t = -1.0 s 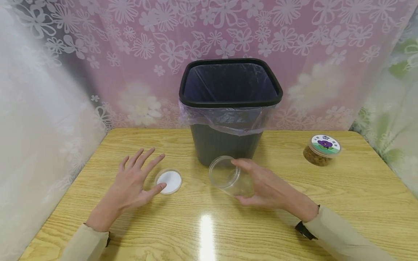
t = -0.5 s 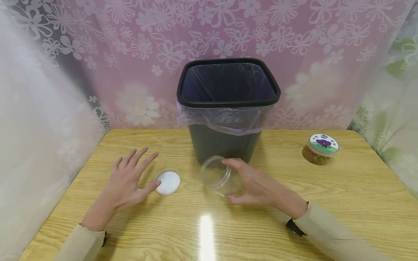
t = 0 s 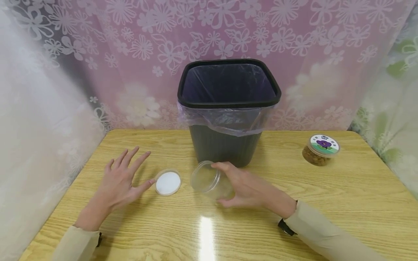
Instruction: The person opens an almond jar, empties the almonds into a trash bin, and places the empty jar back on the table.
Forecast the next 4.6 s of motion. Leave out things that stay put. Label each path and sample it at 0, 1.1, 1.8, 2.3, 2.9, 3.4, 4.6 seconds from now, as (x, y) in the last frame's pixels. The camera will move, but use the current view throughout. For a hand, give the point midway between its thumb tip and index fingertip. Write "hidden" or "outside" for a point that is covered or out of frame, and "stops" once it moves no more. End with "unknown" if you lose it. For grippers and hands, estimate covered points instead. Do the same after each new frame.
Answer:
empty clear plastic jar: (210, 181) (192, 180) (189, 181) stops
left hand: (157, 166) (147, 166) (146, 166) (151, 168) (160, 173) (166, 176) (187, 183)
right hand: (220, 182) (201, 180) (195, 181) (201, 182) (215, 189) (224, 191) (248, 187)

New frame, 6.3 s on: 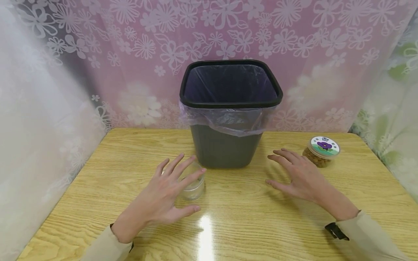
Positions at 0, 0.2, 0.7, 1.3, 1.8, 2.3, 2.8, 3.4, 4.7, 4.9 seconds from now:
almond jar with purple flower lid: (321, 151) (321, 151) (321, 151) (321, 151) (321, 151) (317, 150) (318, 150) (318, 152) (304, 161) (299, 164)
left hand: (207, 188) (211, 188) (217, 188) (224, 189) (229, 190) (236, 191) (243, 193) (252, 197) (262, 194) (263, 193)
right hand: (272, 169) (277, 165) (287, 158) (299, 150) (312, 145) (318, 143) (319, 147) (319, 149) (310, 162) (305, 166)

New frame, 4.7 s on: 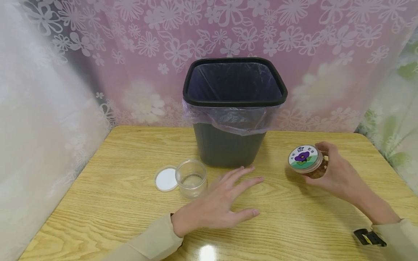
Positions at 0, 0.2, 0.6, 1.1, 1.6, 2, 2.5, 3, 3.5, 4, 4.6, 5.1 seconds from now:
almond jar with purple flower lid: (308, 162) (303, 164) (294, 170) (283, 179) (273, 185) (268, 192) (265, 193) (263, 195) (262, 194) (260, 191) (257, 191) (256, 193)
left hand: (265, 194) (266, 193) (265, 188) (264, 185) (264, 187) (265, 191) (264, 197) (262, 194) (261, 193) (260, 187) (257, 185) (256, 187)
right hand: (315, 162) (310, 166) (300, 171) (288, 178) (278, 185) (274, 191) (272, 193) (273, 196) (270, 196) (267, 193) (264, 193) (263, 195)

